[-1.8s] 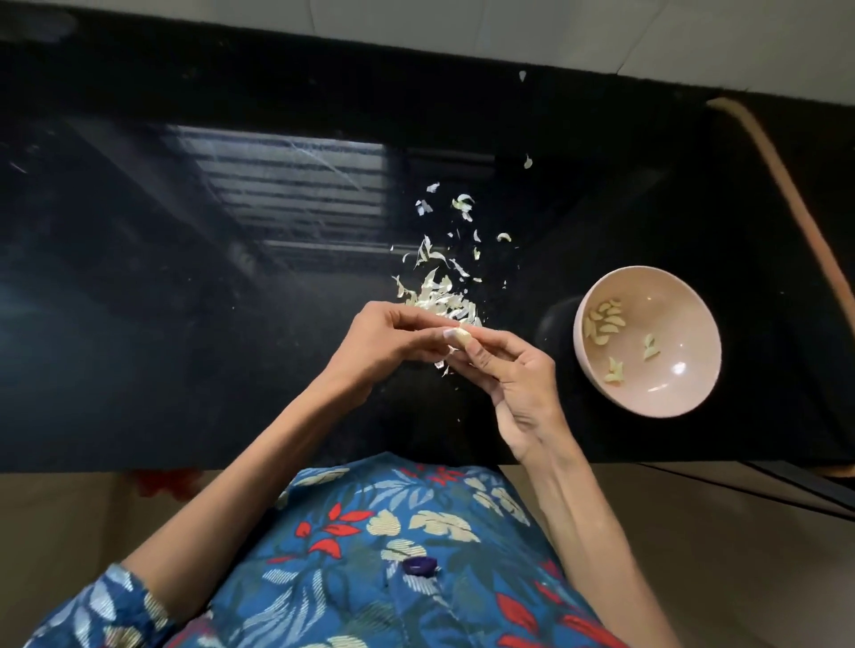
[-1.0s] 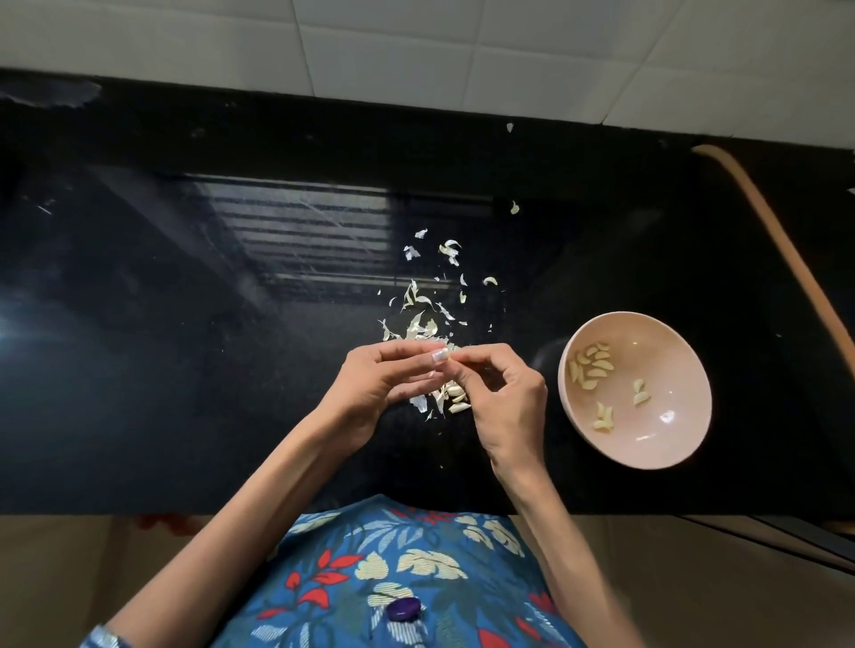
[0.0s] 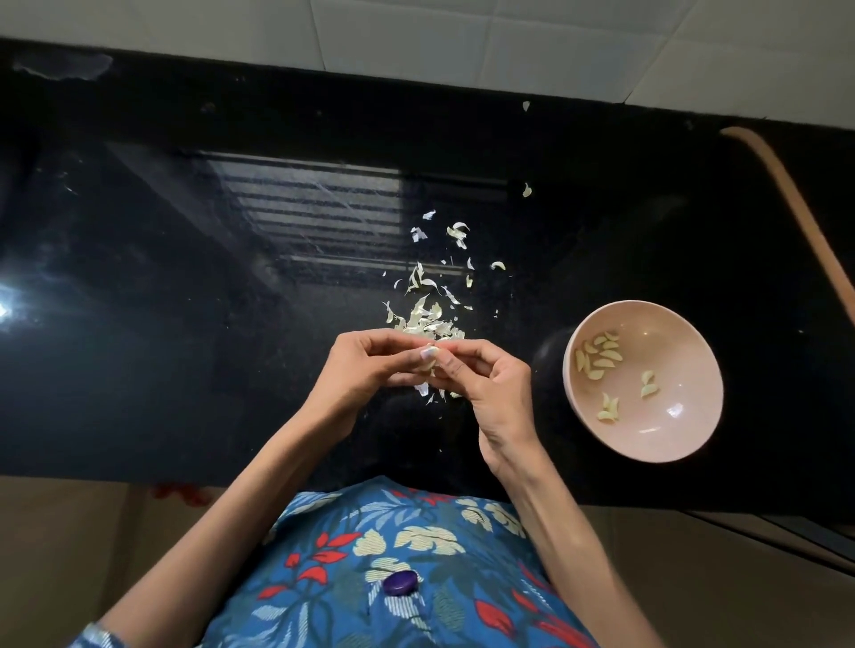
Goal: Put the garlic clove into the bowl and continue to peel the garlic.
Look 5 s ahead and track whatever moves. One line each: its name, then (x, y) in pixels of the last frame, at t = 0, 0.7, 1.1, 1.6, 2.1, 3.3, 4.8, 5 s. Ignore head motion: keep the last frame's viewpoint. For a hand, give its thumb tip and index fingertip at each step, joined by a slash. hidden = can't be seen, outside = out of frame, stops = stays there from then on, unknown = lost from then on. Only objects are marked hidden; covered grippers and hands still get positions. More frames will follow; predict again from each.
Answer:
small pale garlic clove: (432, 354) (441, 326) (448, 324) (455, 322) (444, 322) (447, 312) (437, 312) (433, 311)
left hand: (431, 355)/(432, 349) (431, 332)/(440, 334) (438, 334)/(446, 334) (454, 337)/(451, 314) (438, 326)/(449, 309) (445, 314)/(440, 306) (428, 320)/(432, 307) (423, 317)/(428, 303)
right hand: (437, 355)/(438, 350) (445, 326)/(448, 323) (457, 313)/(451, 311) (461, 314)/(463, 308) (475, 317)/(462, 298) (456, 307)/(449, 314) (436, 314)/(444, 312) (436, 323)/(448, 317)

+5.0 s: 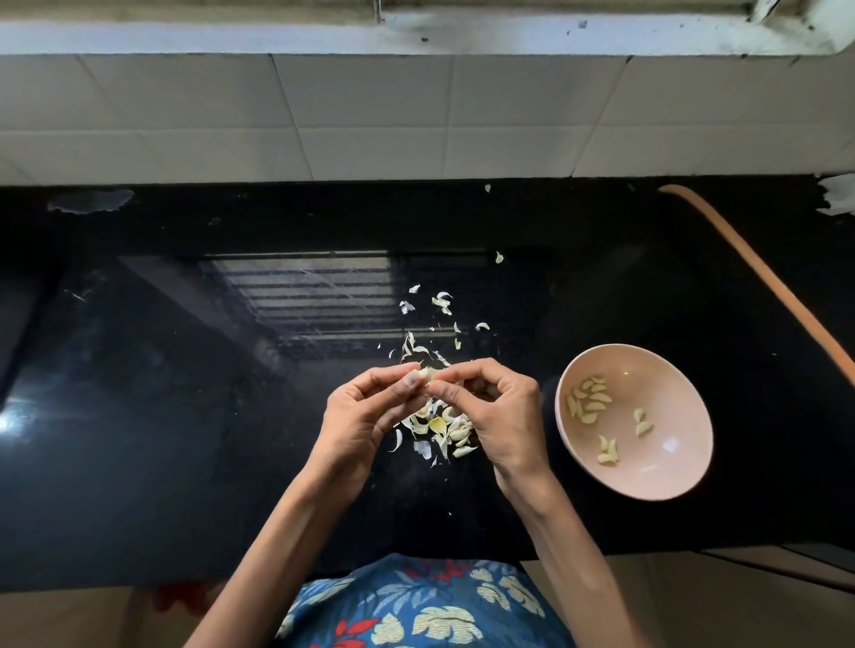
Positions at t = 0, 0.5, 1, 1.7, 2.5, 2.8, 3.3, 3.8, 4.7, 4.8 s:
small pale garlic clove: (423, 375) (415, 372) (433, 395) (589, 387) (622, 428) stops
left hand: (415, 382)/(419, 369) (408, 383)/(412, 364) (432, 401)/(435, 388) (591, 386)/(603, 389) (422, 381)/(428, 372) (432, 371)/(432, 372) (438, 376)/(447, 372) (434, 380)/(440, 381) (442, 383)/(451, 391) (443, 381)/(452, 387)
right hand: (428, 386)/(438, 379) (439, 370)/(436, 343) (439, 383)/(436, 386) (484, 404)/(482, 395) (442, 382)/(441, 368) (442, 373)/(439, 364) (444, 378)/(449, 372) (443, 383)/(445, 370) (453, 380)/(449, 372) (455, 378)/(451, 370)

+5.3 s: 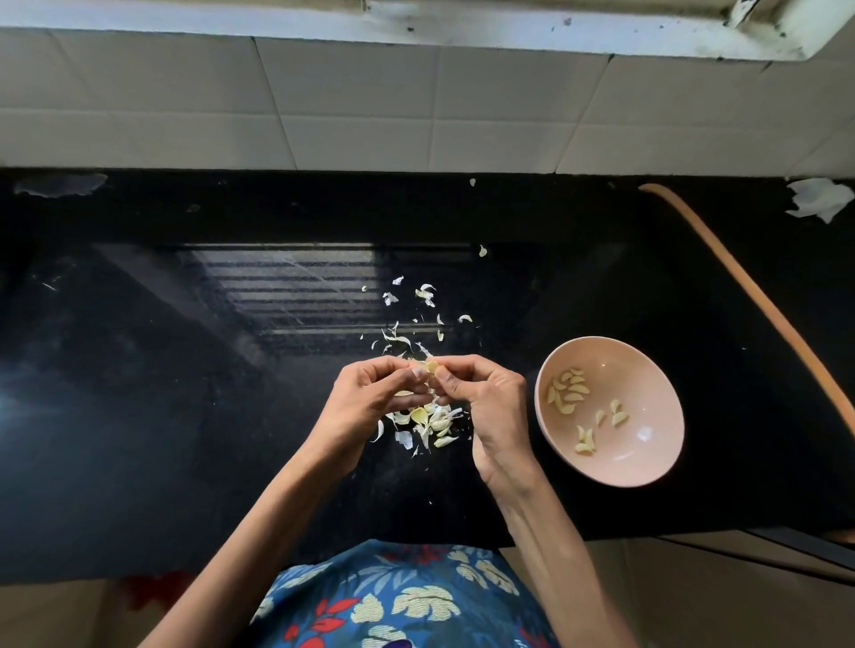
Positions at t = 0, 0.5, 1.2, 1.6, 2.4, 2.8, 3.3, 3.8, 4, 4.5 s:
yellowish garlic clove: (430, 366) (447, 361) (436, 352) (432, 366) (426, 374) (438, 368) (435, 366) (432, 370) stops
left hand: (420, 369)/(428, 381) (412, 373)/(419, 386) (408, 352)/(405, 350) (434, 371)/(427, 363) (417, 361)/(425, 379) (399, 369)/(410, 367) (413, 366)/(413, 359) (433, 370)/(430, 373) (423, 365)/(424, 381) (423, 378)/(430, 386)
right hand: (434, 374)/(428, 363) (445, 369)/(438, 353) (444, 367)/(434, 348) (441, 363)/(436, 357) (432, 369)/(431, 365) (447, 367)/(445, 353) (442, 369)/(450, 356) (438, 371)/(448, 360) (437, 371)/(444, 354) (442, 377)/(444, 369)

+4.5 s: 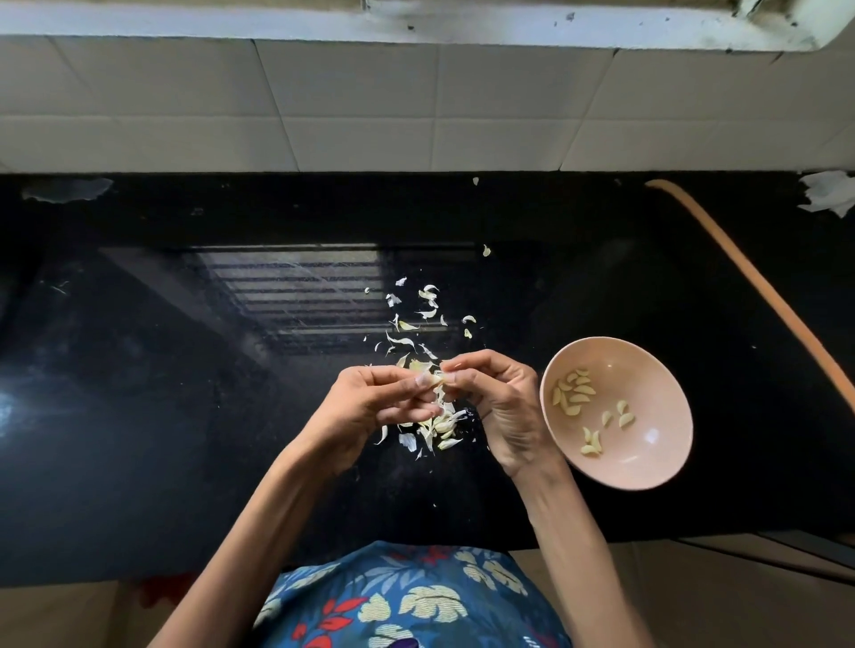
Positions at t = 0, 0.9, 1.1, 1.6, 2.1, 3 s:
yellowish garlic clove: (436, 378) (418, 370) (417, 370) (419, 368) (427, 365) (431, 367)
left hand: (426, 381)/(433, 389) (412, 381)/(412, 373) (414, 383)/(413, 376) (409, 367)/(415, 371) (398, 354)/(402, 357) (418, 371)/(427, 371)
right hand: (445, 380)/(447, 372) (436, 366)/(430, 347) (422, 369)/(427, 367) (421, 370)/(422, 365) (438, 369)/(431, 359) (440, 381)/(445, 367)

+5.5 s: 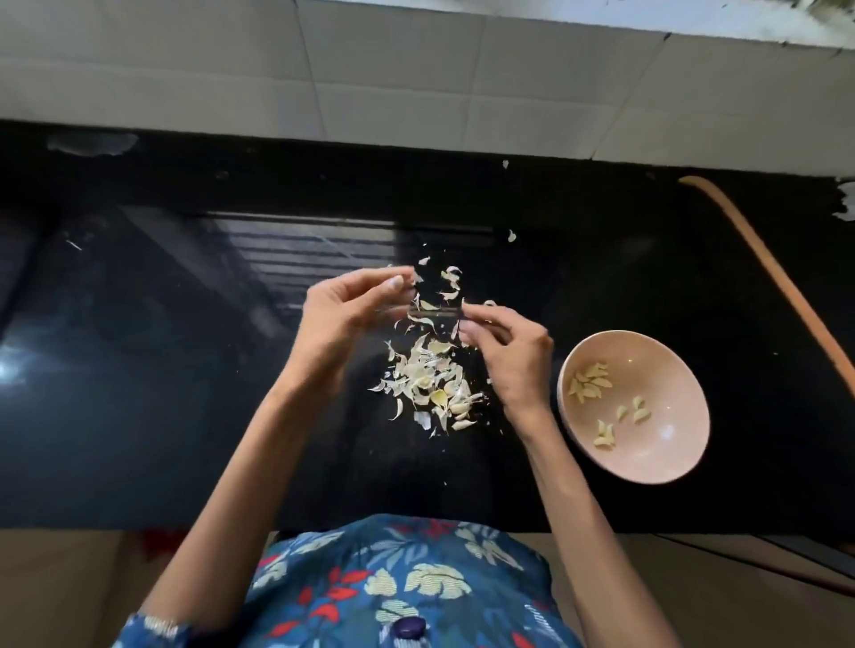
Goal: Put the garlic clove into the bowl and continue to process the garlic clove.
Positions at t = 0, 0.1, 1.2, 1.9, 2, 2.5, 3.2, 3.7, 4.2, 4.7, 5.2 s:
slender white garlic clove: hidden hidden (445, 372) (441, 456) (437, 460) (446, 444) (459, 421) (458, 379) (465, 367) (470, 360) (467, 356)
left hand: (397, 283)/(405, 270) (397, 295)/(386, 298) (442, 379)/(441, 372) (388, 361)/(395, 377) (393, 364)/(397, 385) (409, 366)/(416, 387) (443, 393)/(450, 403) (462, 372)/(460, 380) (459, 380)/(467, 375) (457, 373)/(462, 390) (449, 371)/(435, 378)
right hand: (465, 325)/(463, 305) (479, 343)/(480, 336) (440, 384)/(449, 373) (432, 471)/(435, 448) (426, 468)/(432, 460) (438, 455)/(446, 460) (461, 423)/(457, 421) (464, 388)/(461, 376) (470, 376)/(473, 361) (468, 373)/(470, 360) (474, 364)/(467, 356)

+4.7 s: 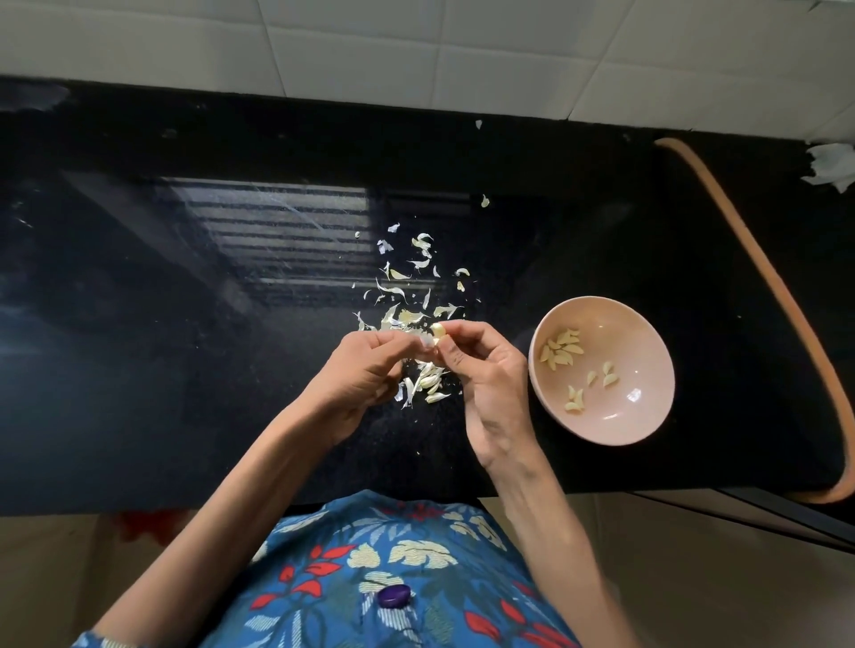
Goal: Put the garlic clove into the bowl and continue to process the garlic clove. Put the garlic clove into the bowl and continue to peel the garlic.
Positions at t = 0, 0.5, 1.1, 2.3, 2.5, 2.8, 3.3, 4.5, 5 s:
slender white garlic clove: (438, 330) (435, 326) (421, 324) (422, 335) (419, 334) (444, 325) (425, 334) (423, 341) (591, 345)
left hand: (426, 343)/(431, 361) (418, 342)/(404, 349) (427, 330)/(425, 328) (423, 337)/(417, 343) (416, 332)/(410, 341) (396, 326)/(398, 335) (413, 333)/(393, 345) (425, 344)/(416, 326) (392, 324)/(416, 336)
right hand: (436, 343)/(438, 330) (443, 334)/(436, 326) (425, 332)/(429, 324) (418, 340)/(425, 336) (428, 333)/(424, 331) (445, 328)/(439, 311) (428, 339)/(431, 326) (424, 347)/(438, 310) (596, 346)/(613, 329)

